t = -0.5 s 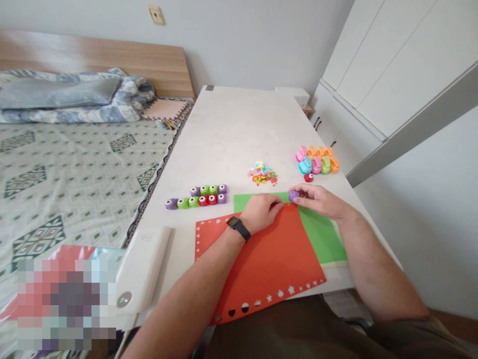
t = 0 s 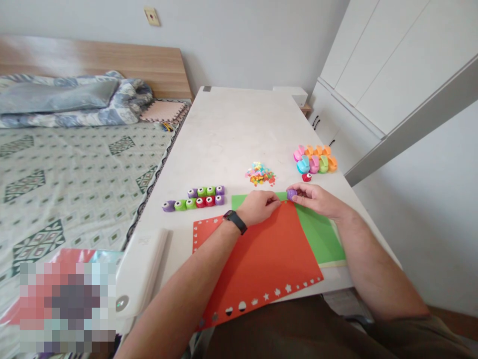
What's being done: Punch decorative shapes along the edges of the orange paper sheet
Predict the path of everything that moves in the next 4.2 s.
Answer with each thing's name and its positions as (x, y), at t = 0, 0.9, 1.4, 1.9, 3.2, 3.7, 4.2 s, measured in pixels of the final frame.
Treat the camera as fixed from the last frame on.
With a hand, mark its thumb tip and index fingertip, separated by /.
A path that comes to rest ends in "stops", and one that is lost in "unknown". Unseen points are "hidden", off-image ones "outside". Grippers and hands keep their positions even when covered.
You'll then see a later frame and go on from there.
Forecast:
left hand: (279, 202)/(277, 208) (279, 202)/(276, 207) (279, 201)/(276, 207) (280, 202)/(276, 208) (280, 202)/(276, 208) (293, 208)/(284, 202) (297, 208)/(288, 202)

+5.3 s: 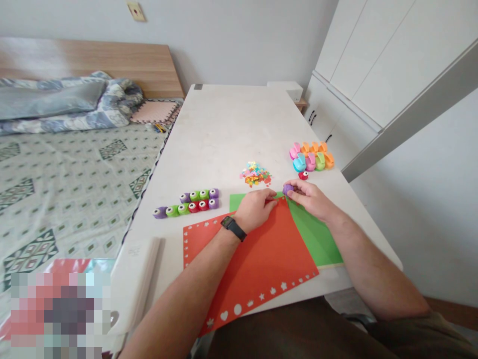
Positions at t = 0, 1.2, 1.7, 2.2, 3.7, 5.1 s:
orange paper sheet: (250, 259) (251, 260) (251, 259) (250, 260) (251, 255) (284, 239)
small purple craft punch: (288, 188) (287, 186) (294, 179) (315, 175) (311, 175) (311, 175)
left hand: (276, 203)/(278, 198) (276, 205)/(276, 191) (273, 206)/(272, 199) (268, 209)/(268, 204) (259, 190)/(257, 194) (244, 185)/(254, 191)
right hand: (286, 193)/(283, 188) (288, 184)/(286, 187) (298, 178)/(294, 179) (313, 173)/(319, 173) (318, 168)/(320, 165) (301, 184)/(296, 180)

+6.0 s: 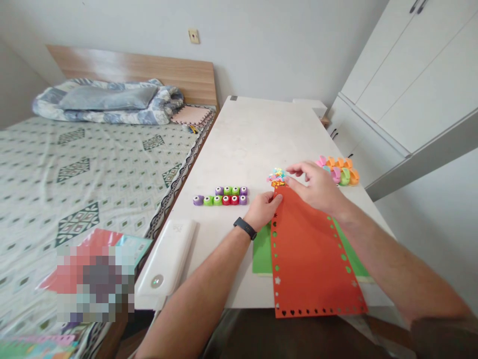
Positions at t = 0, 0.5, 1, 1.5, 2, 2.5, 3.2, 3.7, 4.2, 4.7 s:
small purple craft punch: (219, 190) (218, 190) (219, 177) (289, 177) (283, 186) stops
right hand: (287, 179)/(286, 172) (218, 191)/(219, 187) (222, 176)/(224, 176) (290, 178)/(292, 173) (288, 192)/(279, 181) (287, 194)/(279, 183) (286, 192)/(279, 186) stops

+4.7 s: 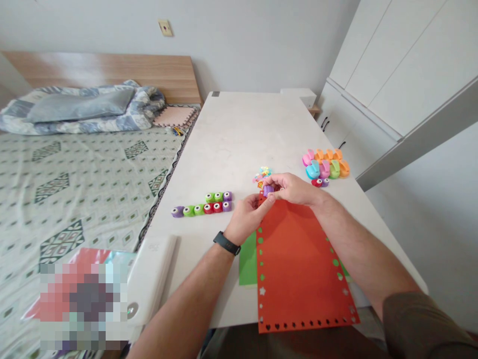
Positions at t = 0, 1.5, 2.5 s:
small purple craft punch: (268, 190) (271, 186) (281, 174)
right hand: (269, 199)/(265, 192) (271, 193)/(263, 186) (282, 168)/(279, 178)

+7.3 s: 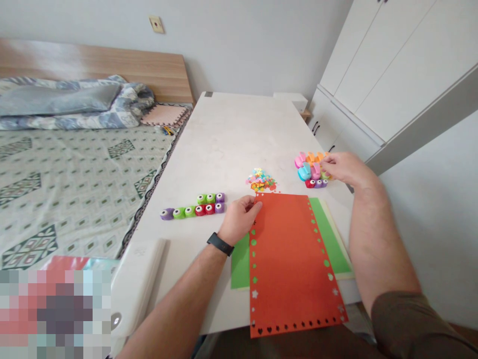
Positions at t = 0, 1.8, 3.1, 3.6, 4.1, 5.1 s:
right hand: (323, 166)/(324, 169) (313, 187)/(317, 187) unknown

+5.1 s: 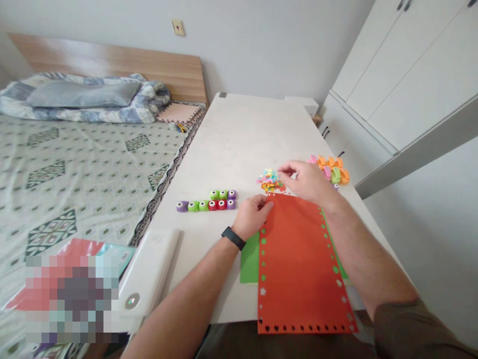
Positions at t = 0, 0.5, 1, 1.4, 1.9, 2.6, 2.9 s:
small green craft punch: (214, 194) (214, 197) (214, 179) (277, 179) (281, 187) stops
right hand: (283, 173)/(280, 173) (216, 193)/(217, 190) (218, 178)/(220, 178) (280, 179)/(282, 175) (284, 192)/(277, 183) (283, 195)/(276, 186) (282, 191)/(276, 182)

